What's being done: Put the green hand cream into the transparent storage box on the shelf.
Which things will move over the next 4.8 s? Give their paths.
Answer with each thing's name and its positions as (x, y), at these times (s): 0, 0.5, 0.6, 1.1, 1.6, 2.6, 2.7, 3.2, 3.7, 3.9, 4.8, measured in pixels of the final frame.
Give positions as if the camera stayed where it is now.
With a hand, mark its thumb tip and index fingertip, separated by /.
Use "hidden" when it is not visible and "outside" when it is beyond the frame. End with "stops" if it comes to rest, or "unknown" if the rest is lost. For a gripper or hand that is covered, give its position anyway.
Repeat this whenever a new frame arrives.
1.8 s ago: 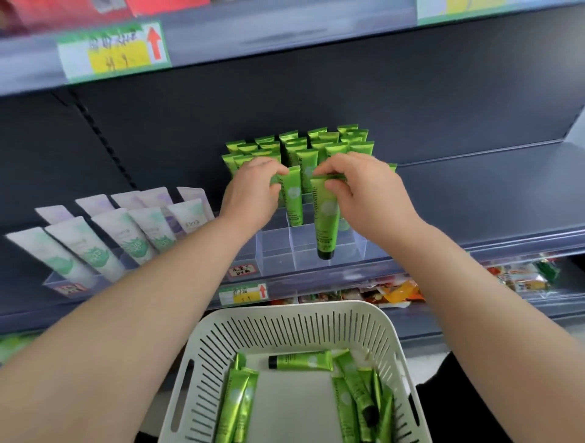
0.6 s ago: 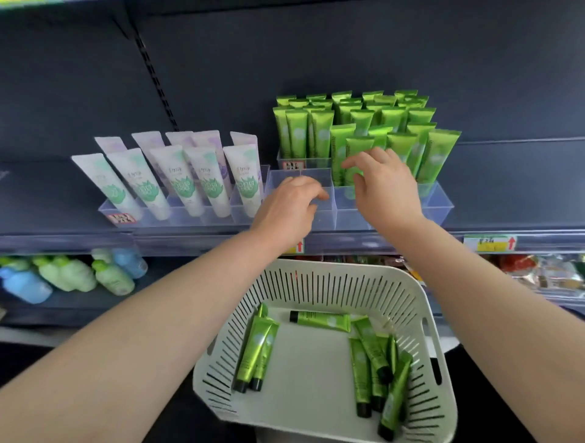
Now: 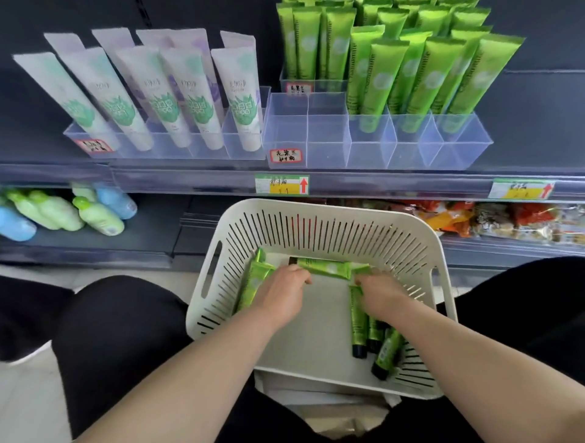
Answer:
green hand cream tube: (373, 327) (340, 301) (332, 308) (329, 315) (351, 298) (380, 278) (378, 279) (379, 242) (429, 75) (418, 52) (370, 62)
green hand cream tube: (358, 322) (358, 322) (358, 322) (358, 322) (358, 322) (348, 337) (348, 334) (323, 246) (337, 59) (331, 46) (329, 75)
left hand: (297, 283)/(313, 276) (289, 285)/(299, 277) (289, 285)/(298, 279) (286, 289)/(297, 283) (299, 286)/(308, 282) (332, 307)/(335, 305) (331, 303)/(335, 303) (319, 203)/(324, 207) outside outside (310, 53)/(329, 32)
right hand: (367, 295)/(357, 278) (341, 326)/(331, 302) (331, 330)/(326, 310) (325, 319)/(334, 277) (353, 279)/(346, 263) (378, 263)/(361, 249) (376, 262)/(360, 248) (382, 218)/(364, 196) (447, 35)/(426, 4) (435, 22)/outside (392, 21)/outside

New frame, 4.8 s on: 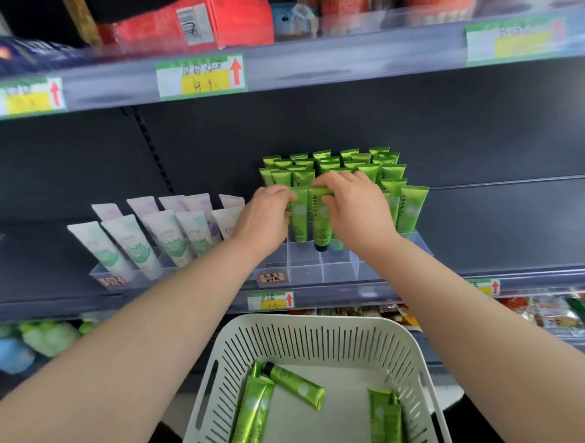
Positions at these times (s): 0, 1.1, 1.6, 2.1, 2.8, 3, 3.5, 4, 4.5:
green hand cream tube: (321, 218) (305, 225) stops
green hand cream tube: (393, 424) (393, 424) (393, 424) (393, 424) outside outside (372, 408) (368, 404) (352, 399)
green hand cream tube: (378, 416) (378, 416) (378, 416) (378, 416) (378, 416) (378, 416) (378, 416) (331, 441) (314, 413)
left hand: (281, 208)/(294, 193) (280, 262)/(293, 251) (306, 384)/(318, 367) (300, 412)/(318, 401) (288, 415)/(302, 398) (286, 415)/(299, 397) (333, 413)/(337, 398) (321, 430)/(318, 406) (316, 394)/(315, 383)
right hand: (331, 193)/(316, 179) (323, 234)/(305, 219) (371, 390)/(355, 367) (371, 409)/(357, 382) outside/(323, 408) (335, 441)/(325, 414) (374, 379)/(353, 371) (368, 378)/(351, 368) (355, 374)/(341, 367)

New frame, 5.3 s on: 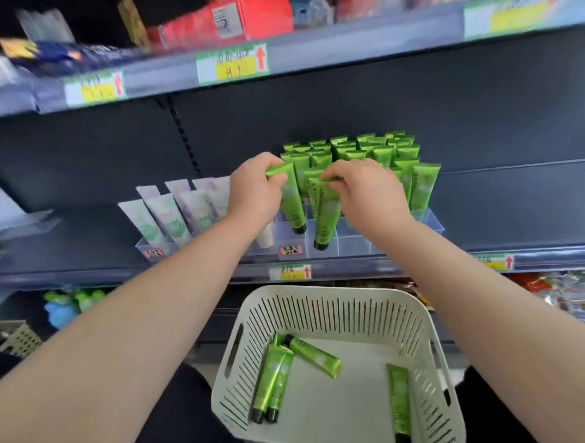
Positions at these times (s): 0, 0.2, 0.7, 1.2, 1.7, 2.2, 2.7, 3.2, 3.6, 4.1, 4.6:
green hand cream tube: (327, 215) (328, 201) (330, 202) (300, 189) (293, 206) stops
green hand cream tube: (290, 197) (292, 184) (288, 199) (285, 197) (283, 202) stops
green hand cream tube: (400, 402) (400, 402) (400, 402) (400, 402) (400, 402) (400, 402) (400, 402) (396, 407) (359, 378) (354, 362) (362, 363)
left hand: (279, 172)/(282, 164) (282, 159)/(287, 151) (277, 177)/(287, 170) (265, 188)/(277, 178) (255, 220)/(270, 209) (276, 248)/(291, 238) (305, 334)/(319, 323) (296, 370)/(307, 365) (297, 379)/(311, 368) (302, 367)/(315, 355) (309, 359)/(321, 349)
right hand: (336, 179)/(322, 174) (333, 171)/(319, 166) (336, 173)/(323, 170) (305, 158)/(293, 153) (299, 184)/(284, 178) (312, 210)/(299, 203) (365, 327)/(347, 316) (386, 388)/(383, 379) (371, 389)/(365, 369) (357, 351)/(353, 344) (363, 352)/(357, 348)

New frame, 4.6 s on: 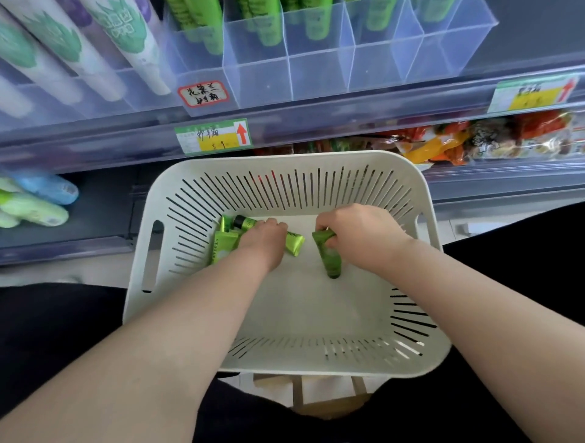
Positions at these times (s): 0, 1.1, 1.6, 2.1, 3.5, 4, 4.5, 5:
green hand cream tube: (328, 253) (326, 208) (316, 100) outside outside stops
green hand cream tube: (271, 235) (280, 217) (217, 60) outside outside stops
green hand cream tube: (222, 245) (222, 245) (222, 245) (222, 245) (222, 245) (222, 245) (222, 245) (228, 257)
green hand cream tube: (236, 272) (236, 272) (236, 272) (236, 272) (236, 272) (236, 272) (236, 272) (240, 252)
left hand: (265, 243)/(280, 227) (282, 193)/(287, 187) outside outside outside (253, 65)/(257, 41) (217, 226)/(228, 211) (224, 273)/(225, 247)
right hand: (329, 235)/(321, 231) (338, 199)/(323, 182) (322, 28)/outside outside outside (332, 121)/(325, 79) (287, 234)/(278, 208) (286, 253)/(276, 237)

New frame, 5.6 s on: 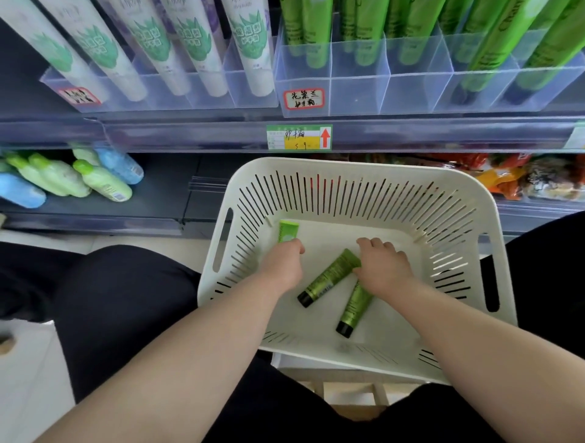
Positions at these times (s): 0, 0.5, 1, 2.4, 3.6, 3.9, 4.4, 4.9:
green hand cream tube: (355, 308) (353, 303) (402, 273) (387, 239) (434, 22) (442, 24) (454, 2) (454, 2)
green hand cream tube: (329, 277) (329, 277) (329, 278) (330, 234) outside (394, 6) (384, 27) (384, 27)
left hand: (289, 260)/(300, 246) (295, 265)/(306, 250) (331, 260)/(335, 248) (328, 205)/(336, 201) outside outside outside (310, 94)/(321, 75)
right hand: (358, 265)/(361, 243) (357, 290)/(371, 267) (394, 256)/(388, 243) (392, 219)/(381, 213) outside outside (456, 30)/outside (389, 166)/(359, 140)

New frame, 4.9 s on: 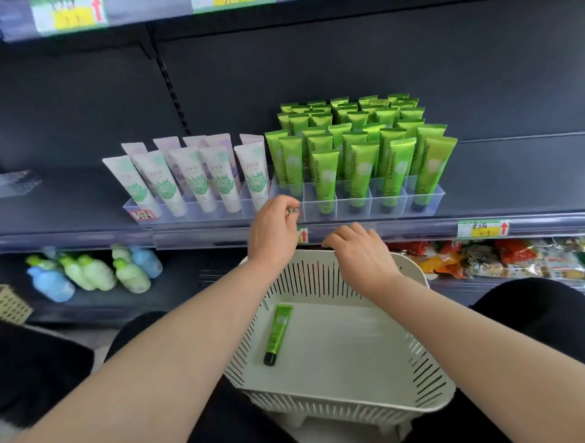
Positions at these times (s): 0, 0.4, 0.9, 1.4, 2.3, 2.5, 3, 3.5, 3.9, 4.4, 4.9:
green hand cream tube: (277, 334) (277, 334) (282, 312) (304, 326) (293, 165) (286, 134) (300, 156) (311, 134) (311, 134) hidden hidden
left hand: (290, 212)/(296, 202) (279, 300)/(284, 290) (280, 329)/(279, 316) (293, 335)/(296, 331) (292, 156)/(282, 147) (284, 137)/(281, 128) (291, 162)/(288, 145) (297, 137)/(305, 123) (388, 115)/(392, 104) (423, 117)/(430, 112) (427, 122)/(428, 128)
right hand: (344, 251)/(323, 236) (338, 307)/(317, 295) (336, 334)/(322, 327) (333, 332)/(322, 326) (349, 200)/(332, 189) (344, 189)/(331, 177) (354, 182)/(340, 177) (366, 180)/(351, 173) (437, 165)/(418, 157) (442, 143)/(450, 124) (447, 140)/(441, 138)

